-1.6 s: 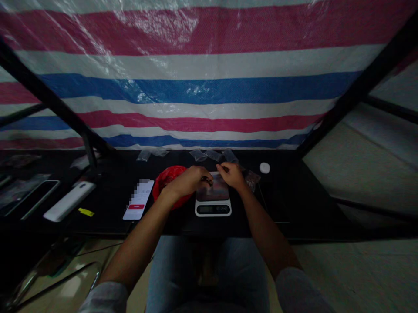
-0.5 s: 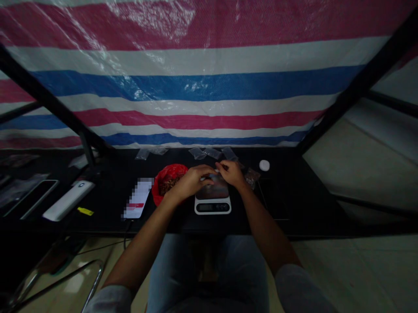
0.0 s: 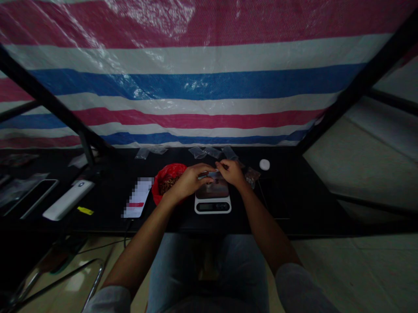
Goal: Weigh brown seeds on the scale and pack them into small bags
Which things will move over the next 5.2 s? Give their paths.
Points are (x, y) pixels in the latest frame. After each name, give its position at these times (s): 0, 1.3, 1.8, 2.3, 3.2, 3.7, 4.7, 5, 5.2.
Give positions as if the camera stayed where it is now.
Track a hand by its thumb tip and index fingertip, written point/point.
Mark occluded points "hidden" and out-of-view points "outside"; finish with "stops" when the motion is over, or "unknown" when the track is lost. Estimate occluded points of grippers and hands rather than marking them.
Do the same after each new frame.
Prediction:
small clear zip bag: (213, 152) (213, 152) (213, 152) (213, 152) (213, 152) (209, 160) (200, 180) stops
left hand: (213, 179)/(216, 172) (205, 180)/(214, 179) (203, 180)/(209, 177) (202, 182)/(204, 173) (201, 167)/(205, 162) (215, 160)/(220, 154) (200, 189)/(203, 169) (206, 187)/(205, 166) (207, 185)/(205, 165)
right hand: (216, 163)/(220, 172) (213, 179)/(210, 180) (212, 180)/(209, 177) (211, 178)/(208, 175) (223, 158)/(220, 157) (233, 152)/(231, 151) (210, 187)/(207, 179) (211, 183)/(207, 176) (211, 182)/(204, 174)

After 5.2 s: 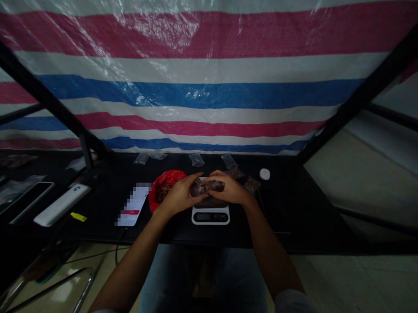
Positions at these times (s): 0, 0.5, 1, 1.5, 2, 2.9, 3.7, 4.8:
small clear zip bag: (198, 188) (199, 186) (193, 170) (206, 165) (201, 170) stops
left hand: (206, 195)/(204, 174) (206, 195)/(203, 173) (203, 171)/(200, 171) (209, 167)/(208, 151) (188, 169)/(189, 167) (178, 194)/(185, 193) (209, 187)/(212, 189) (209, 189)/(212, 188)
right hand: (210, 191)/(203, 182) (210, 190)/(204, 177) (215, 186)/(211, 177) (215, 178)/(211, 174) (218, 170)/(215, 171) (217, 170)/(216, 172) (217, 170)/(216, 172) (216, 186)/(218, 187)

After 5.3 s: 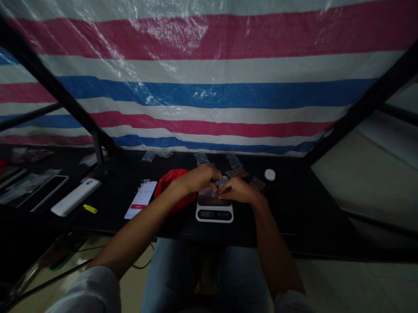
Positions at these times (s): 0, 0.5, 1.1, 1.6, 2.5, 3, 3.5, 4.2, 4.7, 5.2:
left hand: (216, 189)/(219, 187) (214, 185)/(226, 181) (182, 212)/(187, 209) (185, 199)/(187, 199) (184, 203)/(185, 203) (181, 190)/(182, 191) (185, 200)/(192, 194) (186, 192)/(192, 193) (199, 181)/(205, 179) (215, 187)/(223, 184)
right hand: (220, 198)/(217, 199) (220, 189)/(220, 188) (219, 180)/(217, 183) (217, 181)/(216, 182) (216, 182)/(215, 184) (217, 181)/(217, 184) (217, 181)/(217, 184) (217, 180)/(218, 183) (221, 174)/(221, 180) (219, 184)/(219, 184)

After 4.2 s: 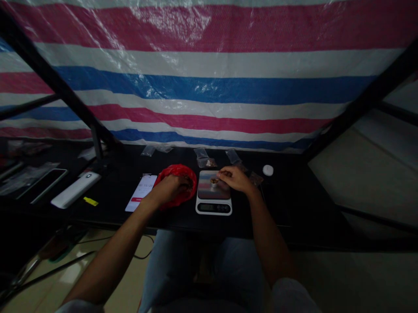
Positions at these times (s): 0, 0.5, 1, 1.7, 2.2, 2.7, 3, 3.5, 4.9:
left hand: (186, 186)/(192, 187) (200, 175)/(205, 173) (215, 181)/(222, 178) (215, 180)/(224, 170) (207, 182)/(210, 174) (208, 176)/(209, 169) (214, 179)/(217, 172) (179, 190)/(180, 185) (194, 177)/(198, 177)

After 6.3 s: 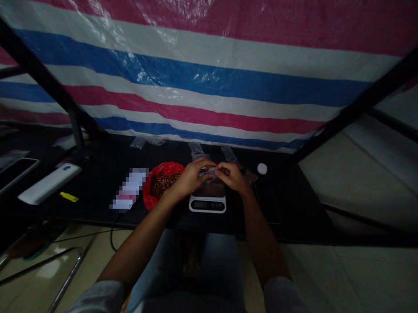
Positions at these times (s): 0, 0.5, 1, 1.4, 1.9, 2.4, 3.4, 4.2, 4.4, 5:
small clear plastic cup: (208, 177) (208, 177) (208, 177) (208, 177) (208, 177) (208, 177) (211, 161) (213, 174) (208, 183) (207, 183)
small clear zip bag: (201, 156) (201, 156) (201, 156) (201, 156) (196, 153) (186, 152) (201, 164) (196, 160) (195, 159) (195, 156)
left hand: (212, 174)/(217, 167) (181, 183)/(186, 182) (187, 167)/(191, 162) (196, 163)/(194, 161) (192, 147)/(191, 151) (179, 144)/(183, 142) (210, 174)/(207, 151) (207, 166)/(197, 142) (206, 164)/(198, 145) (206, 164)/(194, 141)
right hand: (215, 172)/(214, 174) (209, 191)/(209, 194) (215, 174)/(212, 179) (227, 181)/(222, 184) (228, 183)/(224, 186) (212, 186)/(215, 174) (212, 166)/(204, 155) (212, 180)/(210, 170) (206, 193)/(206, 179) (202, 156)/(202, 159)

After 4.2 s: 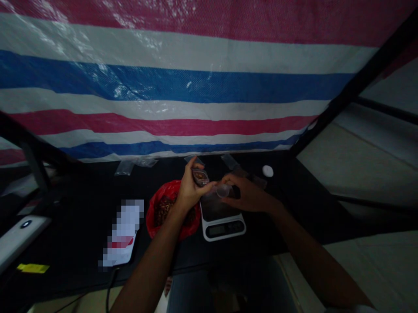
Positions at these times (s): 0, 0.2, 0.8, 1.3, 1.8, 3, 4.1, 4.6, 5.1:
small clear plastic cup: (223, 190) (220, 201) stops
small clear zip bag: (201, 177) (199, 176) (198, 172) (205, 175) (206, 176) (206, 177) (219, 172) stops
left hand: (215, 182)/(197, 157) (212, 179)/(198, 159) (212, 179)/(193, 156) (201, 167)/(200, 168) (204, 170)/(202, 170) (204, 169)/(207, 170) (168, 177)/(172, 172) (177, 206)/(175, 193) (181, 203)/(186, 188)
right hand: (224, 197)/(219, 186) (220, 215)/(216, 197) (207, 172)/(207, 175) (213, 168)/(212, 171) (211, 170)/(211, 172) (209, 170)/(210, 172) (223, 165)/(224, 173) stops

